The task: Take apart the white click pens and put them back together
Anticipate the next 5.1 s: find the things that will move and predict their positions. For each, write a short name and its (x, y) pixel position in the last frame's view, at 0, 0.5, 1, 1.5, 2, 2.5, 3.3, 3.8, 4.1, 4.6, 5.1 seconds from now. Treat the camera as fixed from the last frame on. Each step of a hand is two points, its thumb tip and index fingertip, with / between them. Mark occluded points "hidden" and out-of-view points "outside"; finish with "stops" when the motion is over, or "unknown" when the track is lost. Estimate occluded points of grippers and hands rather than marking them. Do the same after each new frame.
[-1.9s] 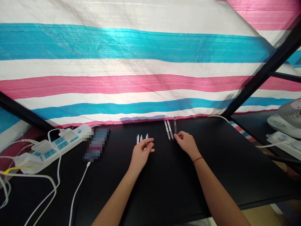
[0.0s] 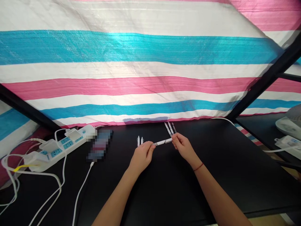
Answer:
white click pen with grey grip: (161, 143) (162, 144) (162, 141) (162, 141) (162, 141) (162, 140) (163, 140) (166, 136) (168, 136) (169, 130) (169, 130)
left hand: (154, 146)/(155, 148) (156, 148)/(156, 150) (154, 145)/(157, 145) (154, 146)/(157, 144) (154, 145)/(157, 144) (154, 146)/(158, 143) (154, 145)/(157, 142) (153, 144)/(156, 142) (153, 144)/(157, 141) (147, 141)/(149, 135) (145, 139)/(146, 135)
right hand: (173, 136)/(174, 143) (173, 135)/(177, 145) (174, 133)/(175, 142) (174, 134)/(176, 142) (175, 134)/(175, 141) (175, 133)/(175, 139) (176, 132)/(175, 136) (179, 131)/(178, 133) (182, 130)/(182, 132) stops

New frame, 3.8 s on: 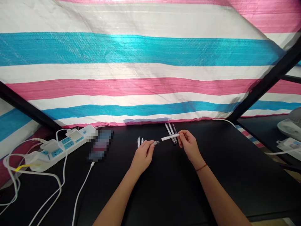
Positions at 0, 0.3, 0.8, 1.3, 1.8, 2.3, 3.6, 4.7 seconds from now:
white click pen with grey grip: (166, 137) (169, 137) (169, 131) (170, 131) (167, 133) (164, 138) stops
left hand: (154, 146)/(157, 143) (154, 145)/(157, 142) (148, 142)/(150, 136) (146, 140)/(146, 136) (148, 141)/(148, 137) (149, 142)/(151, 136) (148, 141)/(151, 137) (149, 142)/(152, 139)
right hand: (179, 133)/(179, 134) (183, 132)/(183, 133) (184, 131)/(184, 132) (183, 132)/(184, 132) (182, 132)/(182, 133) (178, 133)/(178, 133) (179, 134)/(177, 134) (179, 133)/(178, 142)

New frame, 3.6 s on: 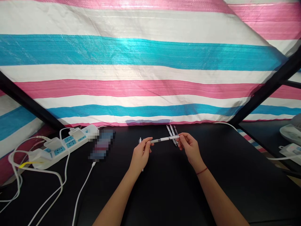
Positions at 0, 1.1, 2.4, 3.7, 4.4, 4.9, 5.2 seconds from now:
white click pen with grey grip: (164, 139) (164, 141) (162, 139) (163, 141) (168, 141) (170, 153) (170, 153)
left hand: (150, 142)/(153, 138) (151, 143)/(154, 140) (147, 141)/(150, 138) (148, 141)/(151, 140) (155, 144)/(157, 144) (169, 156)/(172, 153) (170, 157)/(172, 154)
right hand: (180, 135)/(179, 136) (180, 135)/(180, 144) (178, 137)/(177, 137) (177, 140)/(177, 145) (175, 139)/(177, 134) (172, 143)/(172, 136) (171, 143)/(172, 137)

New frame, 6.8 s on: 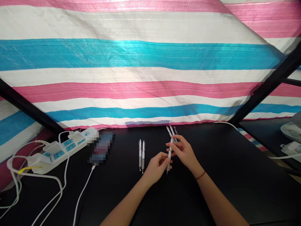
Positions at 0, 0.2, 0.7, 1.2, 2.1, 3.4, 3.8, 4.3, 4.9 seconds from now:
white click pen with grey grip: (170, 155) (170, 156) (170, 156) (158, 144) (180, 134) stops
white click pen with grey grip: (143, 156) (143, 156) (143, 156) (143, 156) (143, 156) (162, 147) stops
left hand: (170, 159)/(171, 159) (171, 159)/(171, 159) (171, 159)/(172, 159) (162, 150)/(162, 148) (163, 154)/(168, 153) (156, 151)/(157, 150) (156, 150)/(157, 153) (155, 150)/(155, 155) (154, 149)/(155, 148)
right hand: (171, 145)/(172, 139) (171, 145)/(171, 140) (171, 145)/(171, 140) (166, 150)/(165, 144) (184, 141)/(184, 144) (172, 141)/(171, 143) (172, 144)/(171, 144) (175, 140)/(175, 144) (172, 141)/(173, 149)

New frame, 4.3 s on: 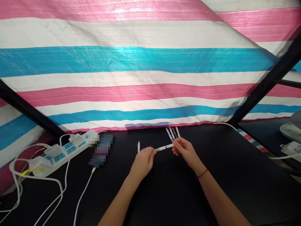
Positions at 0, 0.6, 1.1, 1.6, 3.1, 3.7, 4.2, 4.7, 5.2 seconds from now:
white click pen with grey grip: (162, 148) (161, 148) (162, 151) (161, 149) (162, 144) (162, 144) (171, 132) (171, 135) (171, 134)
left hand: (154, 151)/(154, 157) (154, 151)/(155, 150) (155, 154)/(152, 158) (152, 153)/(151, 157) (149, 146)/(152, 144) (149, 146)/(152, 144) (143, 142)/(144, 140) (141, 141)/(143, 141) (145, 143)/(145, 140)
right hand: (174, 142)/(174, 145) (171, 142)/(172, 151) (172, 146)/(174, 150) (173, 146)/(173, 151) (176, 140)/(176, 142) (175, 139)/(176, 147) (182, 137)/(182, 136) stops

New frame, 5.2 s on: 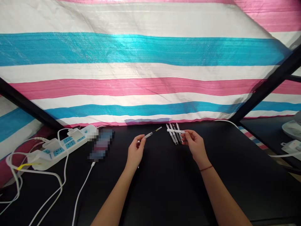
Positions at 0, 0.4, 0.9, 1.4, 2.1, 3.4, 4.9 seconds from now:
white click pen with grey grip: (172, 131) (169, 133) (169, 133) (169, 133) (169, 134) (169, 135) (163, 139)
left hand: (145, 139)/(145, 136) (147, 140)/(147, 137) (147, 141)/(147, 137) (147, 141)/(147, 137) (147, 141)/(147, 137) (147, 141)/(148, 138) (150, 143)/(151, 140)
right hand: (185, 132)/(184, 132) (186, 131)/(184, 132) (185, 132)/(184, 132) (185, 132)/(184, 132) (185, 132)/(184, 132) (185, 132)/(184, 132) (179, 135)/(177, 134)

